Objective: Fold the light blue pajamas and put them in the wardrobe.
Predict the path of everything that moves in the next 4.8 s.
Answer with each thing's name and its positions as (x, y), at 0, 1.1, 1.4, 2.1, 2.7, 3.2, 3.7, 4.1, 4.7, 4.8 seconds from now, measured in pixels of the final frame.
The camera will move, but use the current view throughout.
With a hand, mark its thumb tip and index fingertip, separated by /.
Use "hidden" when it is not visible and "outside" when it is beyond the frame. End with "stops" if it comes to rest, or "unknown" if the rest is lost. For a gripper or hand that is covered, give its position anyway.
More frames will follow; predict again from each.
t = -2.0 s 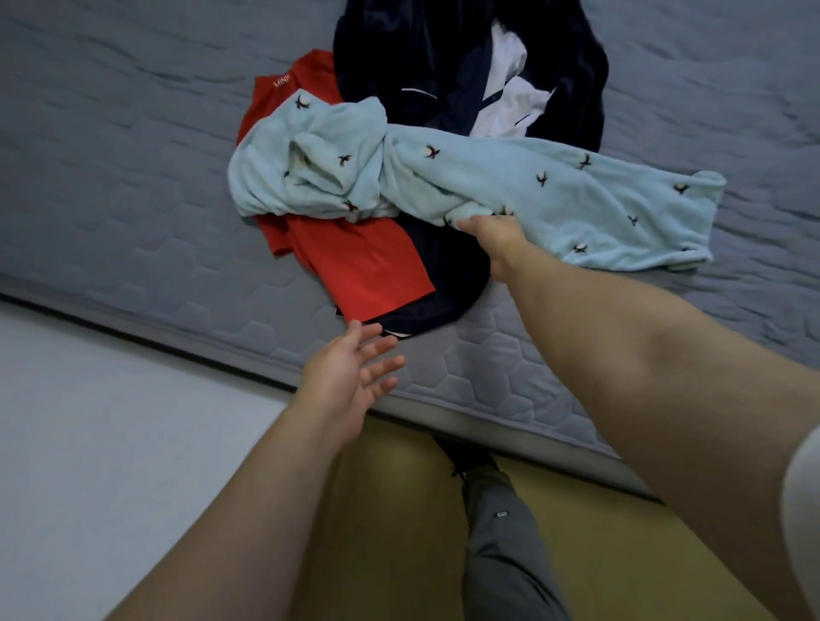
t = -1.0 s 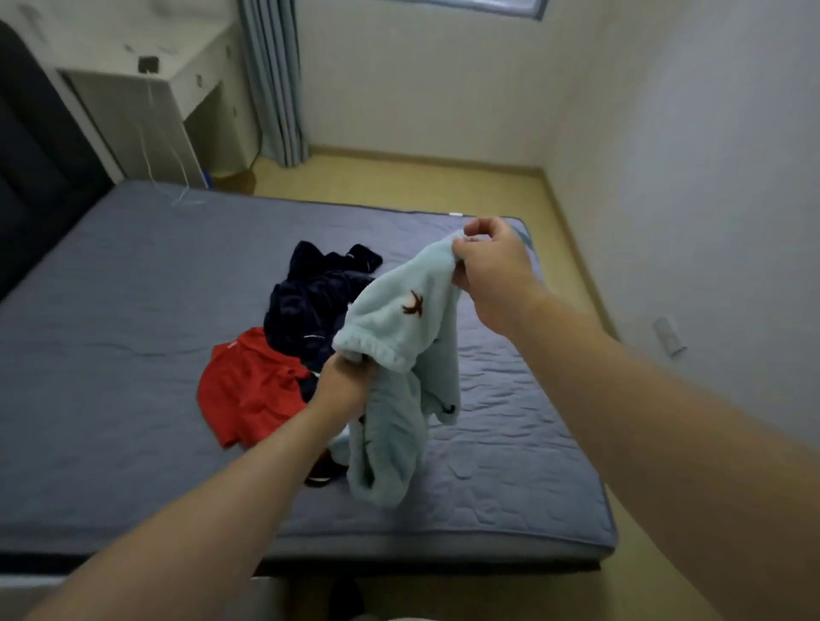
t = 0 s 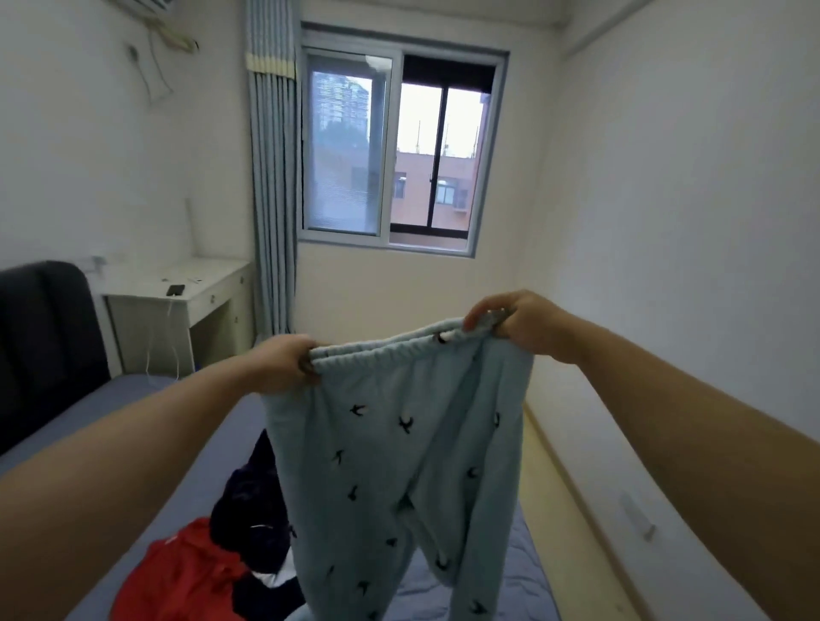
light blue pajama pants: (404, 455) (441, 408) (427, 417) (432, 432) (434, 420) (478, 430) (504, 405) (516, 371) (519, 373) (526, 368)
left hand: (319, 379)/(319, 368) (402, 273)/(409, 269) (427, 285)/(448, 284) (447, 320)/(463, 299) (417, 297)/(430, 280) (452, 291)/(452, 278) (488, 277)/(474, 254) (508, 255)/(501, 262) (496, 296)/(492, 289) (497, 285)/(489, 275)
right hand: (511, 330)/(466, 329) (519, 355)/(483, 331) (492, 329)/(469, 332) (527, 391)/(524, 358) (479, 331)/(494, 333) (533, 314)/(540, 298) (565, 283)/(551, 269) (592, 268)/(579, 256) (544, 302)/(537, 298) (544, 289)/(538, 280)

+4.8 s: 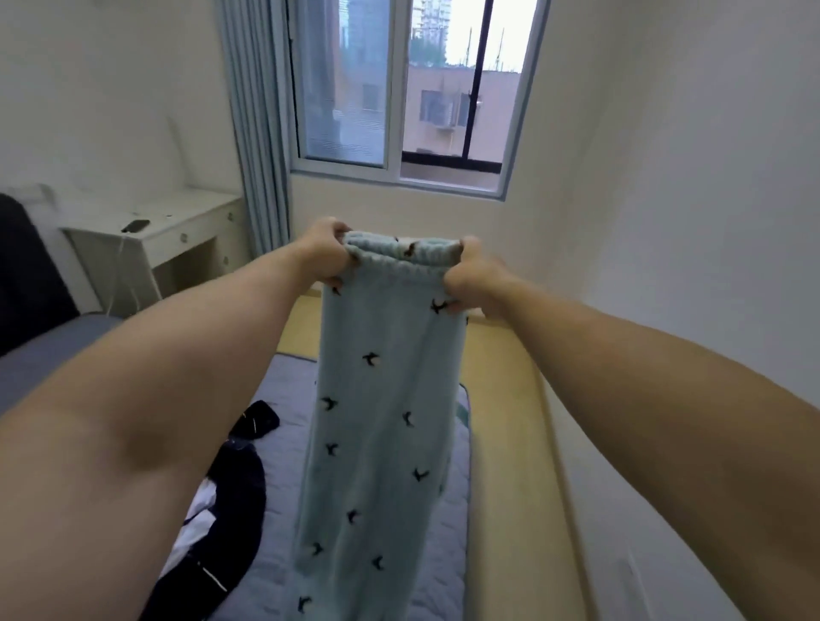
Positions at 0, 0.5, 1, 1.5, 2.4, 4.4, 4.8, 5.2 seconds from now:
light blue pajama pants: (379, 435) (458, 298) outside outside outside outside outside outside
left hand: (357, 264)/(356, 243) (383, 234)/(378, 200) outside outside outside outside unknown
right hand: (449, 280)/(446, 259) (507, 253)/(499, 214) outside outside outside outside outside outside

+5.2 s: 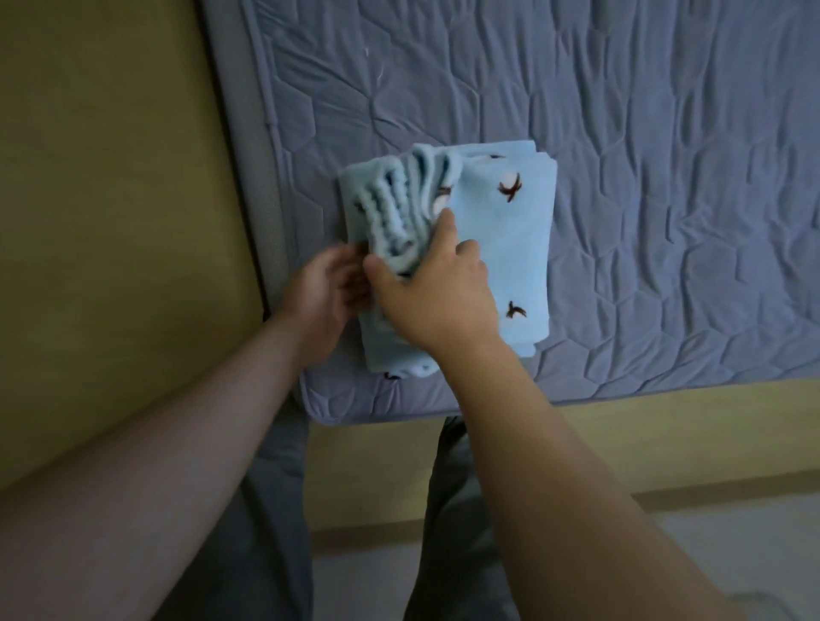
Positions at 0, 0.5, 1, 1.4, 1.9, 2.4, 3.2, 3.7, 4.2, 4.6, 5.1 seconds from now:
light blue pajama pants: (451, 237) (439, 250) (446, 244) (452, 250) (418, 277) outside hidden hidden hidden hidden hidden
right hand: (373, 254)/(446, 206) (439, 231)/(449, 216) (465, 269)/(466, 290) (432, 300)/(378, 328) (448, 335)/(397, 344) outside/(144, 353) unknown

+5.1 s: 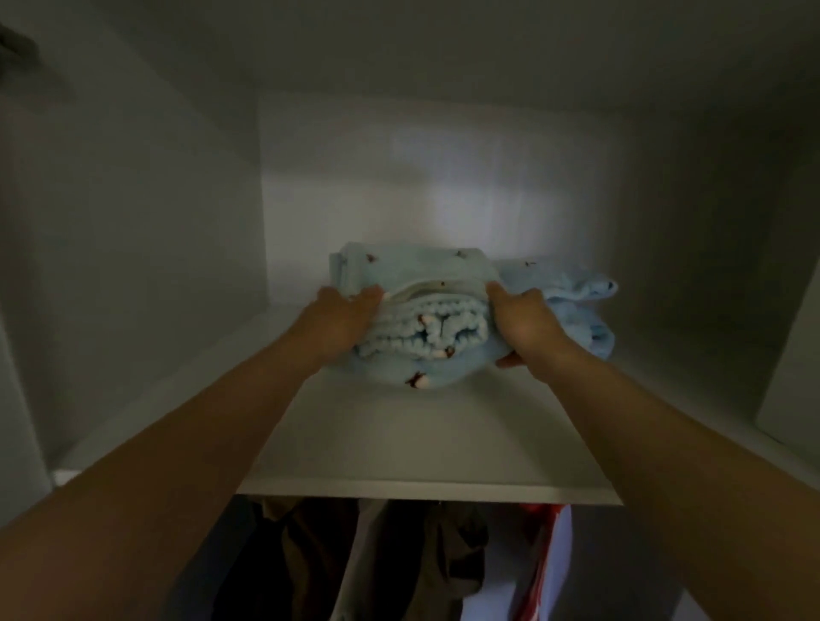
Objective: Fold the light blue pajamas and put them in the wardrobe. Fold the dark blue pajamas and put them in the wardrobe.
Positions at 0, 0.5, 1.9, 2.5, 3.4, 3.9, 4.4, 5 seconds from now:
light blue pajama pants: (423, 314) (408, 345) (419, 306) (428, 305) (466, 303) (487, 300) (487, 300) hidden
left hand: (381, 291)/(336, 294) (389, 381)/(385, 338) (405, 346)/(400, 298) (421, 345)/(416, 301) (464, 347)/(453, 303) (477, 335)/(461, 296) (564, 339)/(554, 340) unknown
right hand: (488, 285)/(511, 307) (416, 361)/(425, 318) (450, 340)/(435, 303) (469, 339)/(454, 309) (505, 347)/(492, 316) (517, 305)/(513, 304) (630, 330)/(619, 314) unknown

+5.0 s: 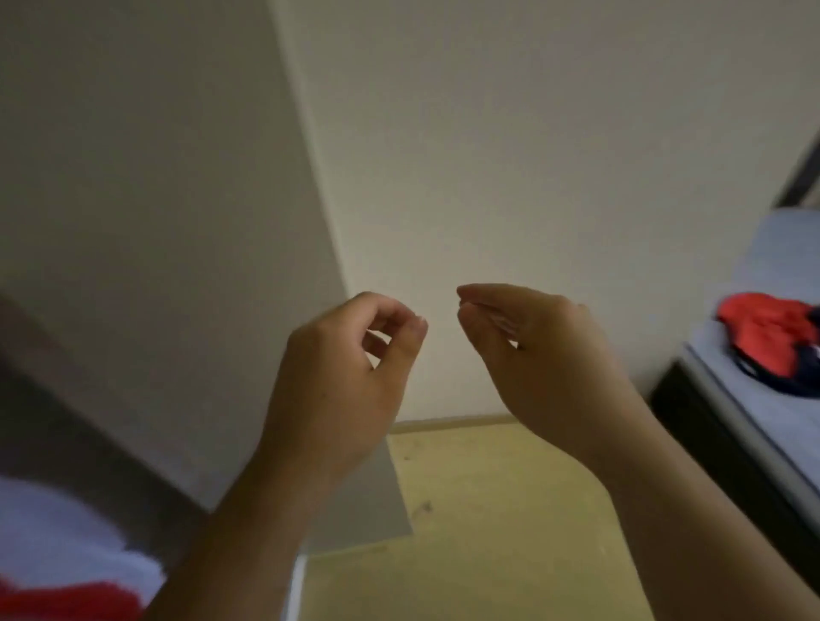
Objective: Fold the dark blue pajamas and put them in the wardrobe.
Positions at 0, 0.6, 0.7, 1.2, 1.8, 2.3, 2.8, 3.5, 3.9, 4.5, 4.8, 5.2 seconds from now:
left hand: (439, 320)/(434, 329) outside outside outside outside outside outside outside outside outside outside outside
right hand: (475, 309)/(465, 287) outside outside outside outside outside outside outside outside outside outside outside

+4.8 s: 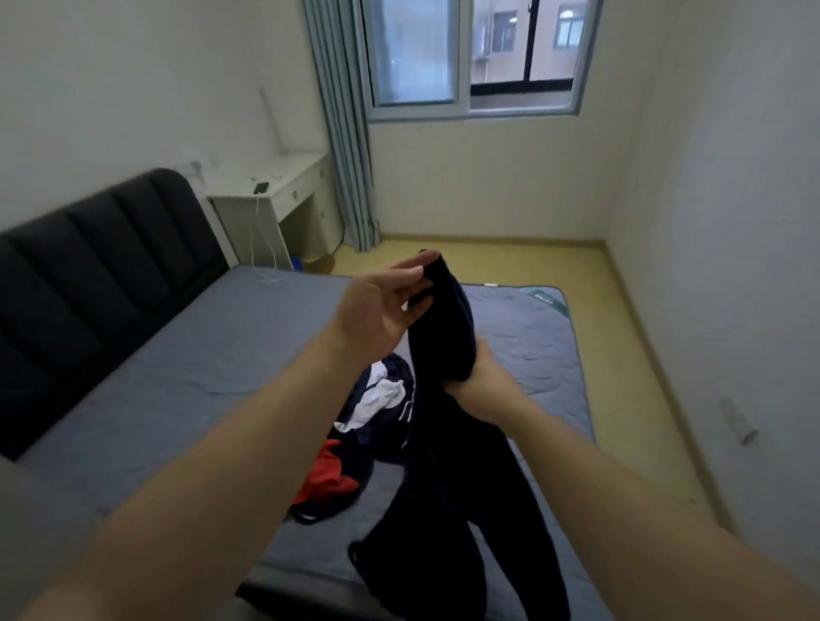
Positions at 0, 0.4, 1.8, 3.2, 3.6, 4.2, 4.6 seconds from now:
dark blue velvet pajama top: (448, 448) (517, 451) (544, 362) (502, 381) (500, 374) (551, 412) (562, 397)
left hand: (418, 275)/(435, 255) (469, 314)/(472, 264) (337, 230)/(343, 228) (337, 272)/(346, 273) (342, 249)/(341, 244) (526, 369)/(524, 332) (464, 229)/(487, 213)
right hand: (442, 376)/(462, 339) (475, 314)/(472, 310) (786, 221)/(765, 228) (761, 329)/(749, 336) (763, 297)/(754, 289) (613, 218)/(610, 210) (713, 300)/(700, 306)

